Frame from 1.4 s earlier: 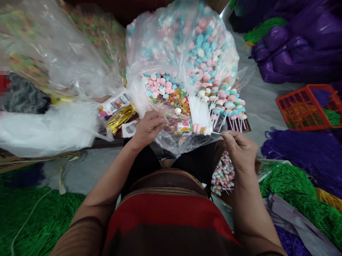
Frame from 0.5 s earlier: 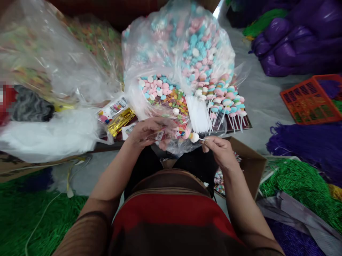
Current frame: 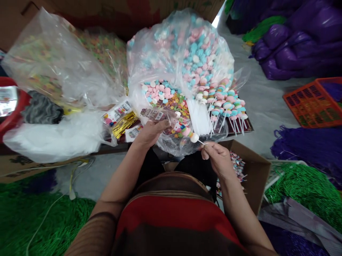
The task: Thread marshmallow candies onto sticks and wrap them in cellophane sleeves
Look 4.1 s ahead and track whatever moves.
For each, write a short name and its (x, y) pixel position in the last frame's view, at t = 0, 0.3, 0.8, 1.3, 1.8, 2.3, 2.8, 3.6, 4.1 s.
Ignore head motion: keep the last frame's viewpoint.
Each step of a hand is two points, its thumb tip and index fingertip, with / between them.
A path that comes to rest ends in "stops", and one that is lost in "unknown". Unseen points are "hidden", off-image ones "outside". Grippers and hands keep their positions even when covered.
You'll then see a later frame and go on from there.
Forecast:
marshmallow candy skewer: (187, 133) (185, 134) (183, 136) (180, 133) (181, 135) (183, 136) (210, 112) (184, 107) (185, 108)
printed cellophane sleeve: (163, 119) (161, 120) (159, 115) (155, 113) (159, 116) (159, 120) (165, 124) (164, 120) (168, 125)
left hand: (169, 120)/(168, 121) (165, 112)/(172, 115) (160, 109)/(170, 111) (154, 107)/(166, 110) (156, 108)/(168, 112) (163, 111)/(173, 119) (165, 114)/(170, 118) (166, 115)/(174, 118) (168, 115)/(172, 117)
right hand: (205, 145)/(201, 148) (201, 147)/(197, 148) (197, 147)/(193, 152) (196, 148)/(191, 155) (197, 150)/(192, 158) (193, 158)/(190, 158) (194, 142)/(190, 143) (180, 131)/(179, 135) (182, 131)/(181, 135)

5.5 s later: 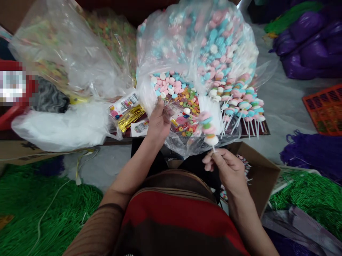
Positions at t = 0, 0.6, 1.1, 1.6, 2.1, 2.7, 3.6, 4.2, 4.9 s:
marshmallow candy skewer: (208, 129) (224, 104) (220, 92) (214, 81) (205, 128) (229, 103) (211, 103) (214, 120) (227, 112)
printed cellophane sleeve: (176, 112) (181, 120) (183, 121) (177, 116) (177, 110) (180, 120) (191, 119) (178, 111) (184, 119)
left hand: (164, 95)/(165, 90) (176, 107)/(172, 102) (184, 118)/(180, 119) (168, 108)/(166, 114) (158, 101)/(159, 107) (170, 106)/(165, 113) (192, 108)/(183, 111) (164, 98)/(166, 104) (170, 107)/(169, 105)
right hand: (212, 153)/(208, 155) (195, 122)/(193, 121) (203, 113)/(200, 112) (213, 109)/(205, 112) (215, 148)/(211, 148) (206, 122)/(205, 124) (197, 121)/(200, 128) (223, 141)/(213, 139) (218, 134)/(213, 134)

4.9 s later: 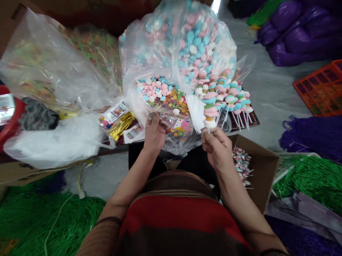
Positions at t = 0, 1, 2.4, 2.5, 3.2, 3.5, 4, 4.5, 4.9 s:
marshmallow candy skewer: (211, 110) (199, 101) (195, 131) (194, 131) (223, 124) (187, 111) (214, 112) (190, 116) (201, 112)
printed cellophane sleeve: (172, 121) (175, 123) (169, 118) (169, 118) (167, 119) (172, 123) (171, 122) (172, 122) (179, 127)
left hand: (156, 111)/(156, 109) (176, 120)/(171, 120) (158, 111)/(159, 115) (158, 111)/(159, 114) (161, 113)/(157, 114) (171, 116)/(167, 118) (165, 114)/(163, 117) (172, 115)/(168, 119) (177, 122)/(173, 126)
right hand: (204, 132)/(201, 133) (186, 123)/(187, 128) (205, 146)/(202, 152) (205, 146)/(201, 152) (218, 143)/(213, 144) (187, 132)/(187, 127) (192, 129)/(192, 128) (187, 133)/(188, 132) (186, 130)/(185, 131)

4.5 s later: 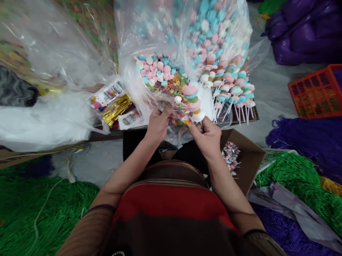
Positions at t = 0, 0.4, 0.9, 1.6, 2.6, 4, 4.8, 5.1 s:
marshmallow candy skewer: (194, 104) (206, 100) (210, 94) (194, 124) (193, 130) (186, 130) (190, 126) (193, 124)
printed cellophane sleeve: (174, 109) (180, 115) (176, 110) (168, 105) (166, 106) (164, 110) (167, 107) (168, 108)
left hand: (174, 101)/(169, 105) (180, 109)/(174, 114) (171, 99)/(166, 106) (160, 93)/(160, 98) (161, 94)/(156, 95) (165, 101)/(161, 98) (160, 95)/(157, 94) (162, 98)/(160, 97)
right hand: (189, 122)/(189, 121) (187, 118)/(186, 120) (198, 113)/(197, 115) (207, 145)/(196, 145) (208, 147)/(201, 153) (200, 139)/(197, 143) (202, 143)/(198, 141) (205, 140)/(199, 142)

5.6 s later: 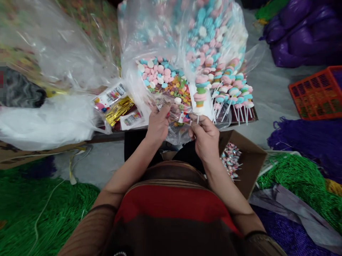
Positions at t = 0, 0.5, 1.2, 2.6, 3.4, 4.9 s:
marshmallow candy skewer: (200, 95) (188, 99) (204, 91) (225, 97) (223, 101) (210, 120)
printed cellophane sleeve: (175, 112) (170, 112) (176, 112) (182, 116) (184, 116) (182, 112)
left hand: (171, 101)/(167, 101) (170, 101)/(167, 105) (175, 105)/(172, 107) (172, 101)/(169, 101) (174, 103)/(168, 112) (167, 98)/(161, 105)
right hand: (192, 121)/(191, 118) (179, 119)/(178, 120) (191, 113)/(190, 116) (199, 117)/(201, 124) (202, 114)/(203, 125) (230, 134)/(228, 132)

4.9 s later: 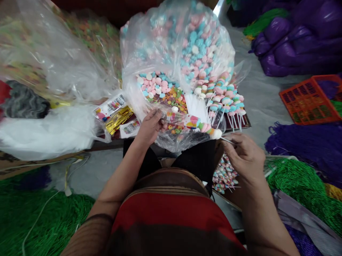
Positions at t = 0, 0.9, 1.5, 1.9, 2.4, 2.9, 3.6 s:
marshmallow candy skewer: (205, 128) (187, 126) (176, 110) (191, 111) (197, 132) (223, 173) (198, 129)
printed cellophane sleeve: (179, 120) (171, 106) (182, 90) (202, 63) (174, 105) hidden (195, 119)
left hand: (165, 108)/(159, 114) (162, 92)/(167, 88) unknown
right hand: (223, 140)/(222, 139) (199, 137)/(199, 136) (194, 134)/(189, 136) (203, 140)/(193, 145) (209, 158)/(198, 149) (236, 179)/(202, 163) (200, 165)/(189, 160)

